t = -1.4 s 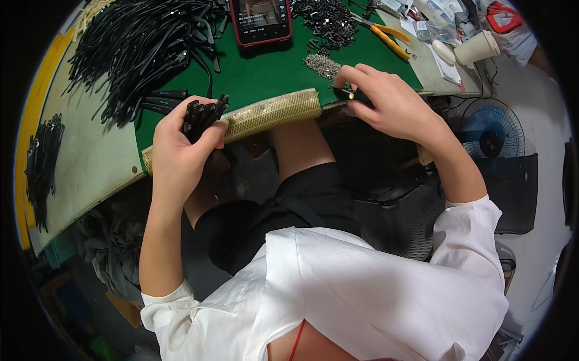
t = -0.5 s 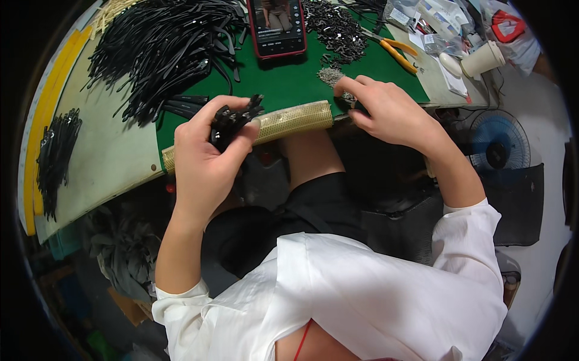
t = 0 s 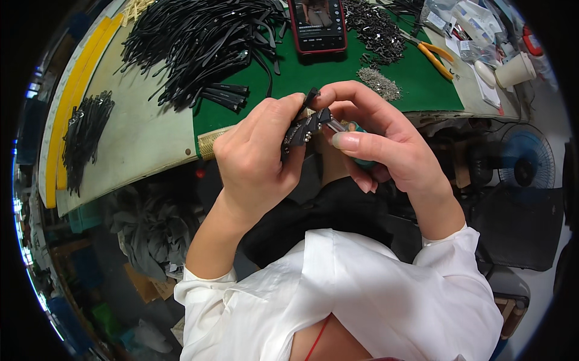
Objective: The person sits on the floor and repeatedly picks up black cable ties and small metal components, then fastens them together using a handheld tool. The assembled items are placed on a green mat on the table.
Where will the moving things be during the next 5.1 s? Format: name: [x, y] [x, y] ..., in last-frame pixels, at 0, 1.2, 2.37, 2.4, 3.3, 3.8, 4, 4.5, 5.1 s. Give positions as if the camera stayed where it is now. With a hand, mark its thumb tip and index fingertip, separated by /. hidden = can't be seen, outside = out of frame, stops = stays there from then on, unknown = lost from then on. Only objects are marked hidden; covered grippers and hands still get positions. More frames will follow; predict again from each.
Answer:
bundle of black eyeglass temple arms: [299, 129] [173, 104] [220, 109] [226, 112] [296, 122] [301, 134] [293, 128] [221, 65] [176, 53]
small teal-handled screwdriver: [351, 140] [370, 126] [405, 111] [405, 111] [357, 124] [339, 136] [327, 118] [382, 122] [410, 110]
left hand: [292, 128]/[301, 98] [192, 78]/[187, 80] [247, 100]/[245, 67] [252, 107]/[249, 75] [280, 126]/[293, 79] [271, 131]/[293, 91] [273, 129]/[283, 89] [215, 68]/[209, 57] [206, 56]/[201, 32]
right hand: [340, 136]/[318, 105] [351, 132]/[352, 98] [401, 118]/[393, 101] [400, 118]/[393, 101] [344, 121]/[324, 93] [330, 106]/[316, 100] [311, 116]/[316, 89] [365, 126]/[367, 96] [406, 117]/[397, 100]

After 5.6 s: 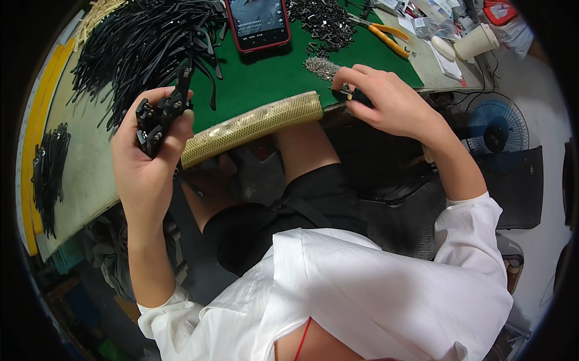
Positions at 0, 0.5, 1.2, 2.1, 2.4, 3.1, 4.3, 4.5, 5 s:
bundle of black eyeglass temple arms: [158, 120] [202, 127] [246, 140] [177, 77] [160, 63] [154, 116] [246, 130] [249, 136] [227, 127]
small teal-handled screwdriver: [357, 95] [349, 92] [294, 142] [354, 96] [370, 91] [356, 94] [300, 131] [301, 136] [273, 125]
left hand: [184, 120]/[180, 97] [206, 130]/[202, 94] [243, 136]/[234, 94] [165, 89]/[162, 73] [158, 73]/[153, 54] [184, 111]/[170, 107] [233, 125]/[236, 84] [239, 131]/[235, 90] [200, 133]/[199, 91]
right hand: [352, 102]/[342, 86] [341, 99]/[325, 82] [280, 112]/[261, 108] [334, 103]/[330, 71] [360, 96]/[356, 75] [352, 101]/[342, 86] [281, 116]/[255, 90] [290, 97]/[261, 98] [257, 131]/[256, 93]

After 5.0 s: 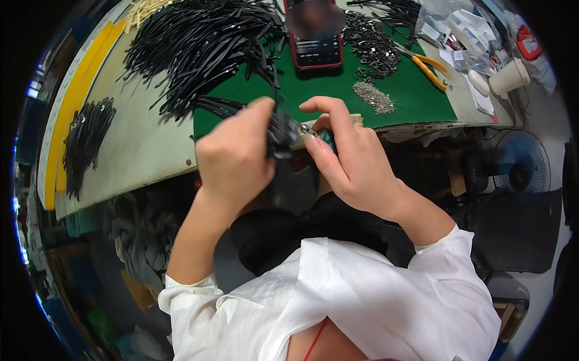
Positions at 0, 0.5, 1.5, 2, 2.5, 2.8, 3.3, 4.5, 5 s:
bundle of black eyeglass temple arms: [281, 134] [235, 101] [235, 122] [236, 120] [238, 118] [233, 120] [231, 121] [279, 156] [283, 150]
small teal-handled screwdriver: [323, 139] [367, 144] [397, 121] [391, 117] [392, 119] [382, 121] [377, 119] [333, 159] [328, 144]
left hand: [254, 134]/[262, 96] [216, 105]/[229, 88] [255, 133]/[256, 96] [263, 123]/[258, 100] [259, 124]/[258, 96] [255, 125]/[253, 99] [253, 127]/[250, 101] [275, 135]/[275, 104] [270, 147]/[275, 109]
right hand: [309, 142]/[312, 108] [353, 150]/[351, 122] [394, 126]/[386, 110] [386, 120]/[378, 104] [386, 123]/[376, 99] [376, 126]/[370, 109] [372, 122]/[366, 105] [324, 140]/[292, 116] [307, 139]/[311, 107]

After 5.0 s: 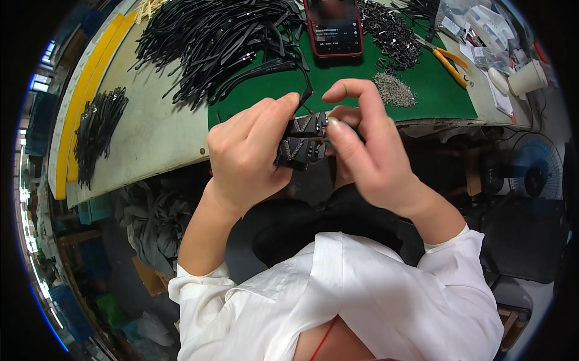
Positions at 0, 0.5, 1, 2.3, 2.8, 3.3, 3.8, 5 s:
bundle of black eyeglass temple arms: [301, 140] [265, 63] [250, 51] [267, 102] [296, 142] [305, 142] [259, 62] [218, 60]
small teal-handled screwdriver: [348, 135] [406, 122] [404, 111] [390, 106] [361, 139] [352, 134] [398, 122] [405, 114]
left hand: [287, 136]/[293, 97] [263, 72]/[254, 54] [266, 64]/[256, 57] [285, 109]/[283, 82] [294, 121]/[301, 89] [298, 132]/[299, 97] [252, 73]/[244, 60] [255, 52]/[246, 28]
right hand: [326, 129]/[331, 96] [390, 122]/[398, 88] [400, 118]/[393, 100] [393, 111]/[382, 96] [348, 141]/[323, 107] [337, 127]/[338, 99] [382, 126]/[389, 93] [401, 117]/[394, 102]

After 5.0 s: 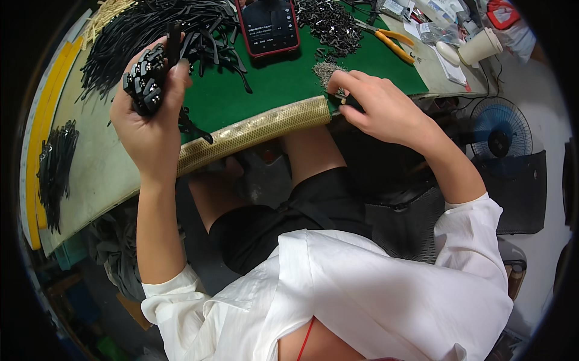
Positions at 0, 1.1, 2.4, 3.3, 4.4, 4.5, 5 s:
bundle of black eyeglass temple arms: [148, 79] [240, 144] [186, 46] [192, 59] [168, 81] [165, 93] [183, 111]
small teal-handled screwdriver: [349, 99] [305, 134] [318, 122] [368, 91] [344, 94] [345, 94] [336, 90]
left hand: [183, 64]/[174, 41] [245, 136]/[237, 90] [175, 59]/[165, 53] [181, 64]/[180, 49] [201, 83]/[191, 70] [194, 98]/[189, 82] [221, 111]/[216, 100]
right hand: [346, 104]/[336, 89] [287, 127]/[259, 97] [299, 130]/[302, 93] [352, 97]/[350, 72] [341, 99]/[331, 82] [340, 98]/[329, 81] [327, 99]/[312, 79]

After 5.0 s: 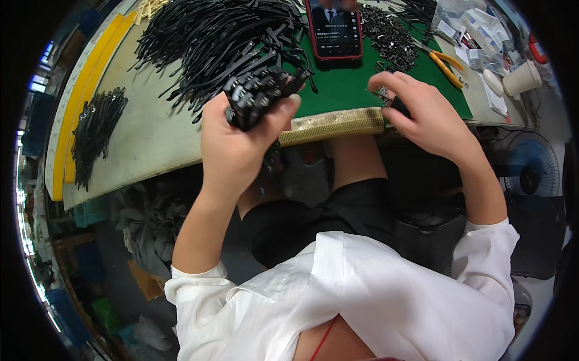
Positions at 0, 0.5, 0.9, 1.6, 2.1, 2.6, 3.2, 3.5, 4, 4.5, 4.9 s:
bundle of black eyeglass temple arms: [256, 95] [289, 136] [304, 143] [247, 60] [201, 24] [254, 62] [252, 82] [260, 106] [301, 148] [292, 108] [244, 82]
small teal-handled screwdriver: [394, 104] [359, 138] [353, 136] [408, 120] [407, 116] [403, 115] [392, 107] [393, 107] [361, 153] [339, 127] [406, 119]
left hand: [293, 102]/[289, 91] [306, 110]/[300, 89] [300, 127]/[301, 93] [234, 68]/[229, 59] [226, 33]/[224, 18] [293, 73]/[291, 54] [286, 93]/[282, 75] [293, 107]/[282, 93] [315, 125]/[302, 94] [269, 112]/[276, 81] [235, 94]/[233, 79]
right hand: [385, 110]/[373, 89] [346, 135]/[320, 98] [333, 128]/[336, 94] [392, 121]/[401, 87] [402, 122]/[396, 105] [397, 119]/[391, 103] [390, 109]/[383, 95] [378, 113]/[367, 93] [353, 126]/[326, 111] [322, 140]/[335, 94] [393, 125]/[395, 93]

